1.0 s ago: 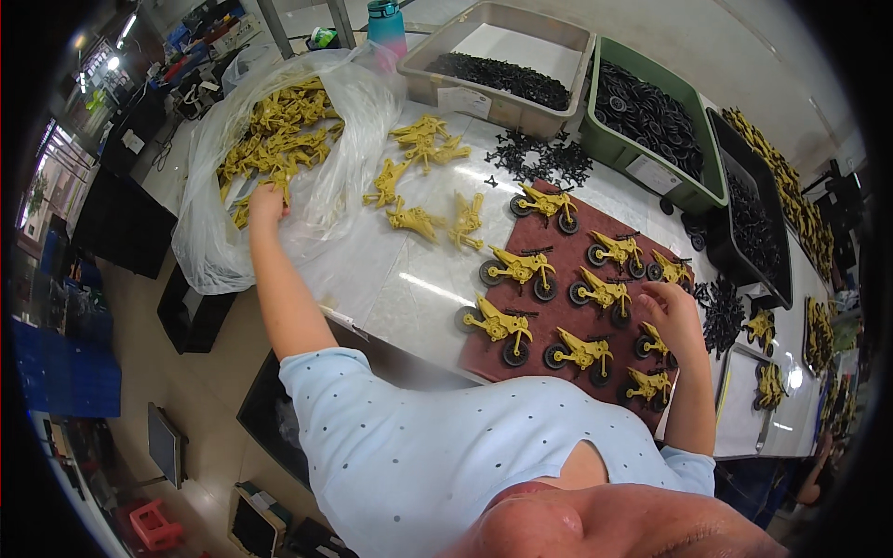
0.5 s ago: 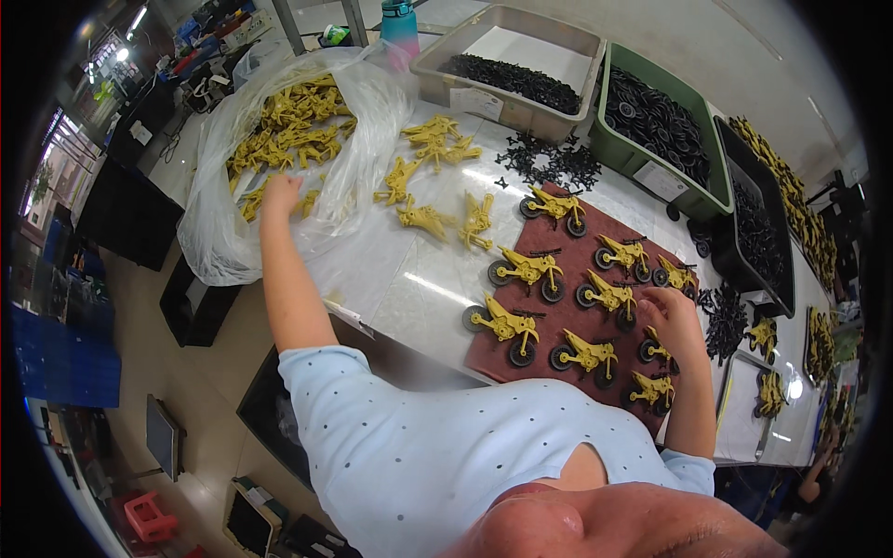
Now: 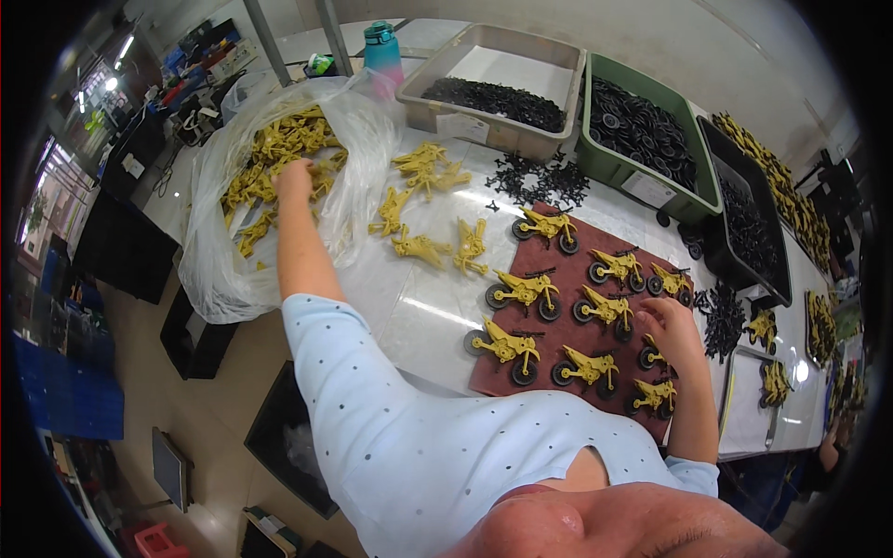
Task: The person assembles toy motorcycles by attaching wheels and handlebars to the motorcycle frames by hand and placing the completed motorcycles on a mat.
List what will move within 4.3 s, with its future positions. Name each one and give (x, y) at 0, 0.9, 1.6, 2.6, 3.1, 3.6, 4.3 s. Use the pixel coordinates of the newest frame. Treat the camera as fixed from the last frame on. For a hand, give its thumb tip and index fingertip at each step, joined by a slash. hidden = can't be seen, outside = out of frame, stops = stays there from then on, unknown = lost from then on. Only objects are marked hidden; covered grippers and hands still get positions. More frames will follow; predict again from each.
yellow toy motorcycle with black wheels: (670, 283) (665, 266) (657, 275) (677, 300) (684, 316) stops
left hand: (296, 177)/(301, 167) (650, 274)/(663, 250) (644, 285)/(645, 273) (661, 304)/(677, 289) (671, 316)/(699, 303) (674, 320)/(699, 300) (675, 321)/(688, 302)
right hand: (641, 316)/(645, 305) (686, 264)/(680, 257) (657, 276)/(667, 272) (680, 308)/(687, 287) (681, 332)/(697, 316) (687, 336)/(706, 315) (693, 323)/(711, 305)

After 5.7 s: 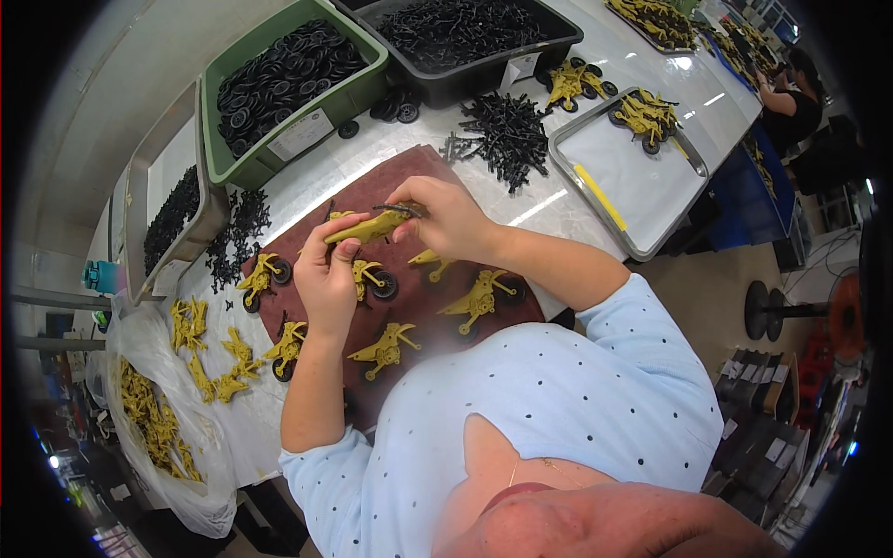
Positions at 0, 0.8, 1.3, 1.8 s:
yellow toy motorcycle with black wheels: (373, 226) (394, 249) (388, 253) (384, 220)
left hand: (354, 234)/(355, 218) (348, 228)/(371, 237) (350, 235)/(379, 231) (372, 241)/(351, 205)
right hand: (400, 232)/(390, 201) (408, 209)/(398, 217) (415, 241)/(389, 214) (398, 220)/(394, 197)

